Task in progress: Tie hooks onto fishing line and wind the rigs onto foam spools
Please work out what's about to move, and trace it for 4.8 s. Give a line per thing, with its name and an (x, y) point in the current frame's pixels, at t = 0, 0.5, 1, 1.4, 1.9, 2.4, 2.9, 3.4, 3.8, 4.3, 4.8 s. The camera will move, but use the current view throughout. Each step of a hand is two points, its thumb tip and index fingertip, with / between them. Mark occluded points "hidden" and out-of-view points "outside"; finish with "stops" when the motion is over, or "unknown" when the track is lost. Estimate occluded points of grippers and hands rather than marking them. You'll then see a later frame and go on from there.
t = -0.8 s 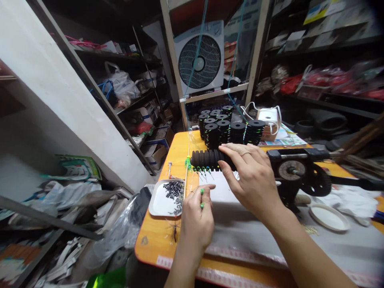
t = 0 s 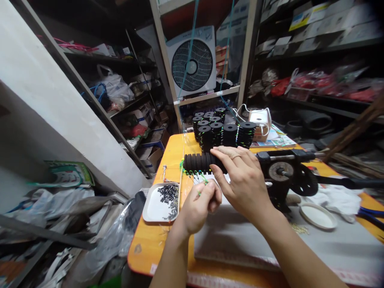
fishing line rigs with green beads: (202, 187) (202, 193) (201, 210) (174, 216) (186, 214) (201, 216) (189, 228) (181, 225) (197, 224) (204, 208) (216, 175)
left hand: (216, 180)/(218, 205) (216, 185)/(220, 208) (210, 204)/(219, 214) (180, 203)/(195, 196) (196, 202)/(212, 203) (208, 208)/(218, 203) (198, 207)/(207, 199) (189, 204)/(199, 194) (209, 199)/(217, 199) (170, 204)/(189, 195) (176, 183)/(185, 173)
right hand: (214, 165)/(212, 151) (217, 168)/(212, 154) (211, 200)/(205, 201) (205, 180)/(212, 178) (215, 194)/(213, 190) (207, 207)/(202, 210) (216, 184)/(217, 182) (217, 199)/(219, 196) (213, 225)/(206, 226) (211, 218)/(211, 221) (225, 183)/(223, 186)

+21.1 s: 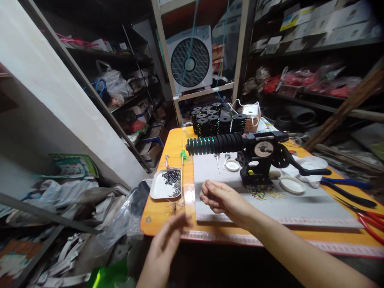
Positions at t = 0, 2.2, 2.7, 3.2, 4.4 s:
black winder crank handle: (310, 171) hidden hidden (299, 140) (291, 138)
left hand: (183, 231)/(187, 217) (213, 175)/(221, 183) (214, 175)/(219, 187) (219, 187)/(224, 185) (213, 191)/(217, 203)

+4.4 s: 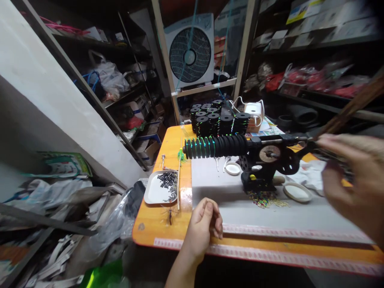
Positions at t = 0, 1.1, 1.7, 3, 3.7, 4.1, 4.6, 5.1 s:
black winder crank handle: (311, 146) (323, 147) (309, 146) (323, 156) (330, 161) (336, 164) hidden hidden
left hand: (212, 200)/(216, 213) (215, 169)/(222, 173) (216, 195)/(216, 208) unknown
right hand: (312, 163)/(315, 139) (211, 222)/(212, 239) (289, 152)/(303, 140) (291, 159)/(293, 152) (248, 129)/(239, 127) (213, 145)/(214, 140) (178, 151)/(183, 150) (178, 152)/(180, 149)

